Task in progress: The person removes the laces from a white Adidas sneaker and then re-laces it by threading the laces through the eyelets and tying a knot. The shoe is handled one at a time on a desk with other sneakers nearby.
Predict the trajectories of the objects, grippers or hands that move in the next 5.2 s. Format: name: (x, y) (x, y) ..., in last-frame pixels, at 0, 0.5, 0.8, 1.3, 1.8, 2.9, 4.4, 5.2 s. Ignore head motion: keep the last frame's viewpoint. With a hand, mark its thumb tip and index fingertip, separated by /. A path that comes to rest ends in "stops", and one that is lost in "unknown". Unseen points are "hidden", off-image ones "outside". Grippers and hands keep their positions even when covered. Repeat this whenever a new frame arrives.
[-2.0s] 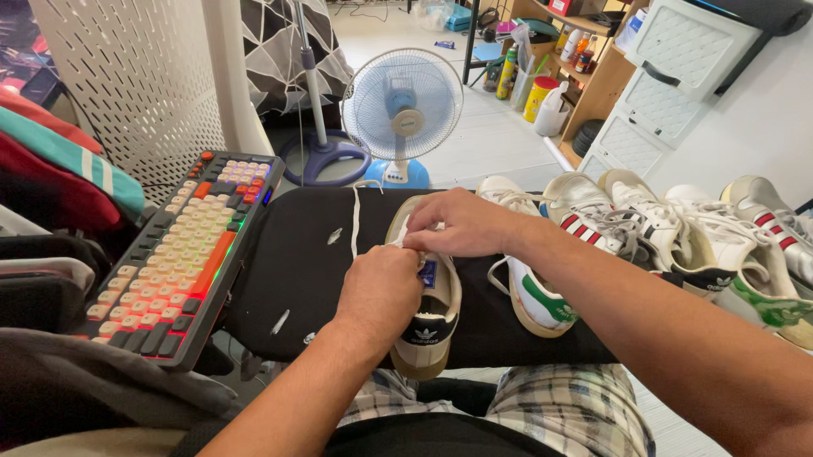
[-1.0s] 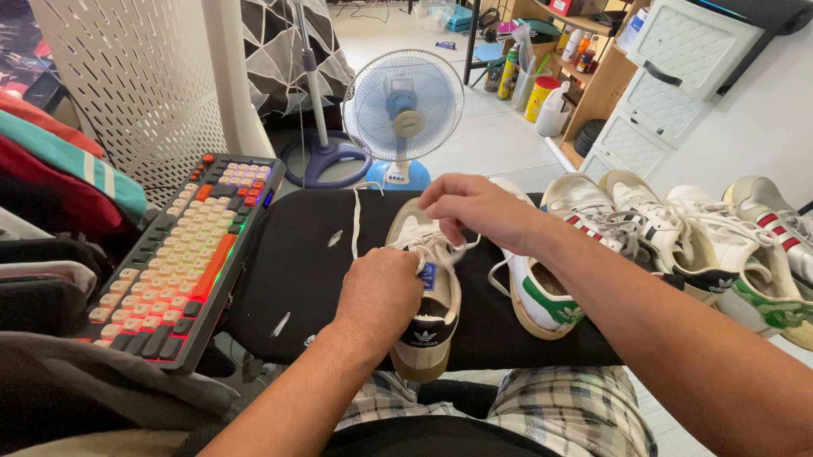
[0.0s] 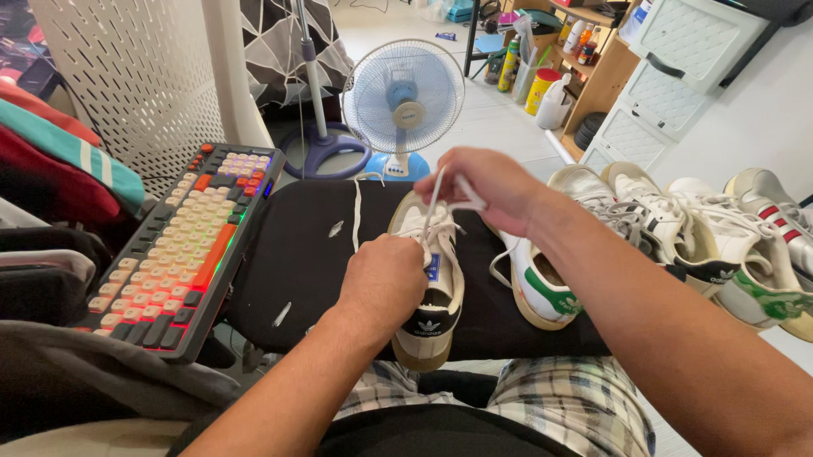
white shoelace: (428, 223) (421, 240) (418, 240) (428, 230) (419, 240) (433, 231) (427, 219) (452, 238)
left hand: (410, 269)/(410, 272) (408, 269)/(409, 268) (410, 269)/(409, 270) (411, 270)/(410, 270) (410, 268)/(409, 269) (433, 244)/(412, 216) (396, 156)/(396, 171) (450, 209)/(451, 210)
right hand: (448, 170)/(440, 177) (433, 243)/(428, 235) (431, 245)/(434, 236) (443, 196)/(435, 197) (428, 242)/(426, 234) (432, 268)/(451, 226) (455, 242)/(456, 226) (451, 238)/(452, 226)

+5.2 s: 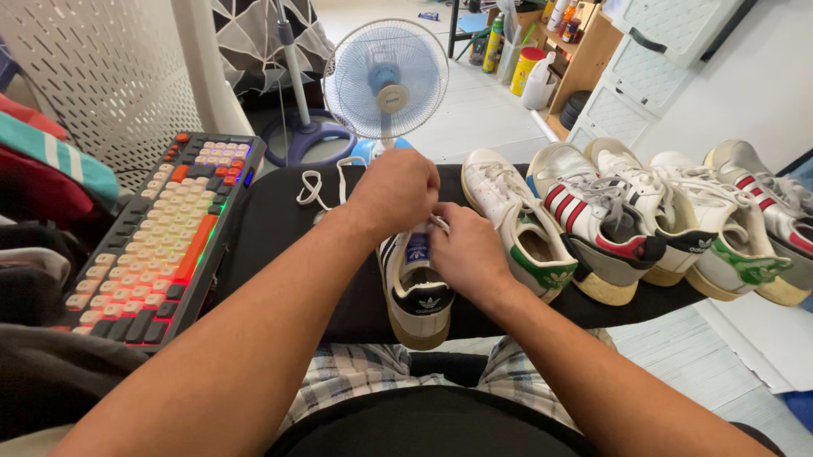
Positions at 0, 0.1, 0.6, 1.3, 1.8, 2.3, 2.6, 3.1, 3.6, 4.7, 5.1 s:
white shoelace: (434, 222) (436, 218) (433, 202) (439, 220) (432, 206) (419, 209) (432, 214) (401, 207) (388, 210) (434, 185) (426, 167)
left hand: (431, 192)/(433, 193) (426, 207)/(423, 206) (422, 205)/(417, 204) (423, 214)/(426, 210) (429, 202)/(447, 187) (396, 182)/(389, 174) (421, 205)/(432, 202) (359, 174)/(351, 175) (211, 218)/(163, 238) (439, 204)/(430, 202) (435, 173)/(419, 177)
right hand: (433, 222)/(434, 210) (435, 222)/(433, 214) (438, 219)/(430, 214) (437, 226)/(430, 212) (438, 227)/(433, 211) (435, 226)/(433, 208) (439, 226)/(433, 207) (436, 228)/(435, 208) (419, 204)/(424, 203) (444, 175)/(446, 178) (436, 198)/(431, 194)

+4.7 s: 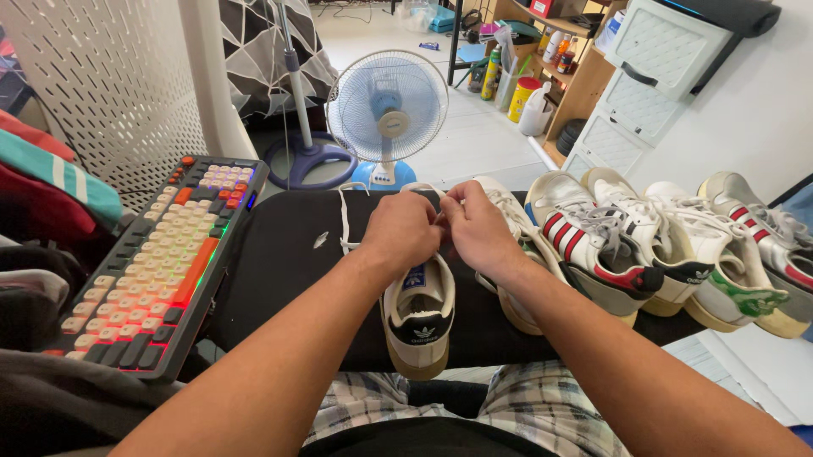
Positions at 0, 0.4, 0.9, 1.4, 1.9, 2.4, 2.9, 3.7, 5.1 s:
white shoelace: (436, 209) (428, 192) (442, 207) (430, 196) (442, 210) (433, 218) (446, 198) (404, 233) (409, 220)
left hand: (440, 229)/(431, 226) (437, 199)/(420, 202) (429, 228)/(432, 225) (427, 205)/(417, 203) (435, 218)/(428, 221) (432, 203)/(429, 209) (442, 213)/(438, 214) (388, 228)/(380, 222) (402, 236)/(401, 231)
right hand: (445, 200)/(447, 203) (437, 222)/(432, 218) (453, 199)/(450, 202) (429, 228)/(431, 227) (452, 199)/(449, 203) (440, 213)/(442, 217) (453, 199)/(458, 197) (425, 247)/(431, 219) (416, 223)/(427, 203)

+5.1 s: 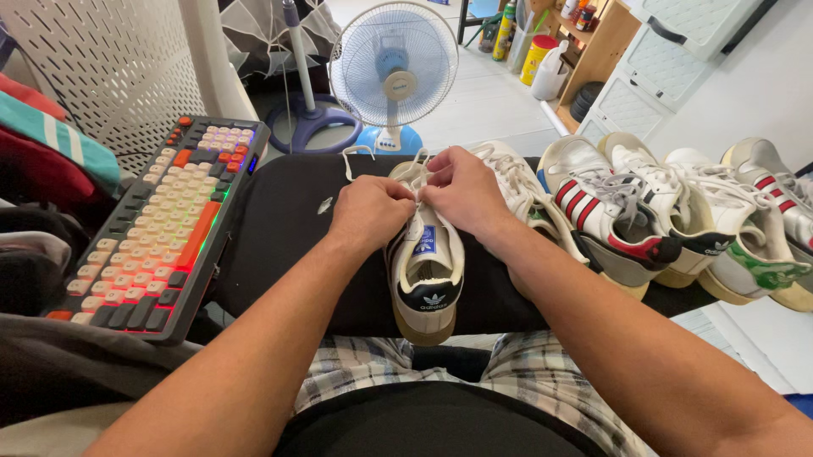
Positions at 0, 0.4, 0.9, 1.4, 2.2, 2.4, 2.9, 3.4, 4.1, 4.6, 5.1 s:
white shoelace: (417, 188) (431, 196) (426, 194) (416, 201) (419, 203) (414, 198) (409, 203) (407, 207) (395, 203) (405, 204) (409, 205)
left hand: (409, 203)/(408, 198) (420, 207)/(418, 203) (417, 204)/(411, 202) (412, 224)/(408, 225) (398, 209)/(402, 222) (404, 197)/(391, 182) (392, 206)/(383, 189) (389, 192)/(388, 180) (349, 168)/(358, 147) (383, 209)/(386, 203) (406, 222)/(398, 224)
right hand: (424, 190)/(436, 169) (476, 160)/(468, 153) (446, 226)/(429, 201) (451, 220)/(454, 205) (422, 229)/(429, 227) (421, 228)/(428, 223) (419, 229)/(429, 225) (419, 230)/(429, 228) (417, 228)/(418, 222) stops

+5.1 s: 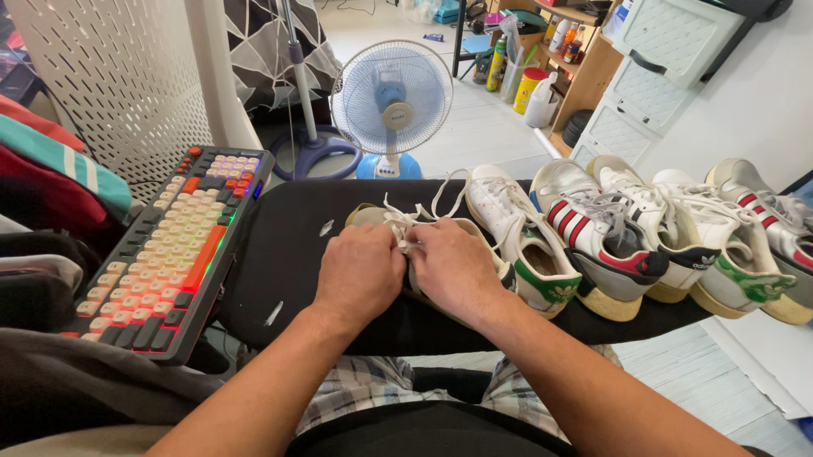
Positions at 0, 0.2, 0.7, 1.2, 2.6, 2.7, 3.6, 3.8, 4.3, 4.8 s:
white Adidas sneaker with black stripes: (417, 267) (416, 264) (412, 264) (413, 264) (418, 265) (421, 266) (432, 269) stops
white shoelace: (403, 228) (395, 234) (397, 228) (397, 226) (393, 208) (391, 207) (406, 219) (403, 215) (406, 220) (403, 239)
left hand: (400, 245)/(393, 247) (364, 242)/(353, 249) (388, 255)/(389, 247) (390, 247)/(389, 246) (360, 116)/(360, 128) (347, 109)/(335, 118) (396, 212)/(388, 208) (385, 222)/(397, 196) (417, 240)/(409, 246) (391, 215)/(391, 209)
right hand: (413, 250)/(413, 241) (410, 250)/(408, 239) (410, 249)/(408, 242) (411, 249)/(409, 240) (398, 263)/(414, 244) (395, 260)/(413, 238) (420, 229)/(416, 213) (421, 231)/(401, 201) (412, 224)/(430, 220) (429, 255)/(454, 274)

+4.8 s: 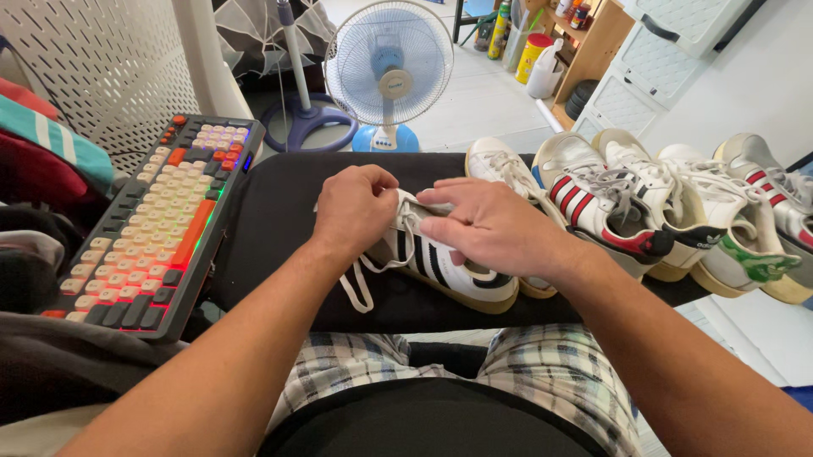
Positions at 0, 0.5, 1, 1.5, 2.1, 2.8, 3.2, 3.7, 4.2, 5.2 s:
white shoelace: (403, 216) (405, 217) (380, 206) (393, 209) (388, 214) (388, 209) (396, 206) (391, 211) (362, 268) (447, 175)
left hand: (390, 191)/(391, 184) (397, 196)/(389, 199) (331, 174)/(343, 174) (345, 178)/(343, 180) (365, 184)/(365, 171) (368, 182)/(370, 172) (367, 180)/(368, 170) (362, 186)/(347, 166) (421, 186)/(402, 196) (394, 198)/(394, 198)
right hand: (431, 234)/(457, 254) (412, 202)/(410, 194) (412, 202)/(411, 199) (459, 220)/(467, 205) (421, 214)/(423, 210) (410, 202)/(407, 193) (381, 137)/(390, 157) (421, 174)/(424, 163) (398, 233)/(403, 193) (502, 157)/(497, 135)

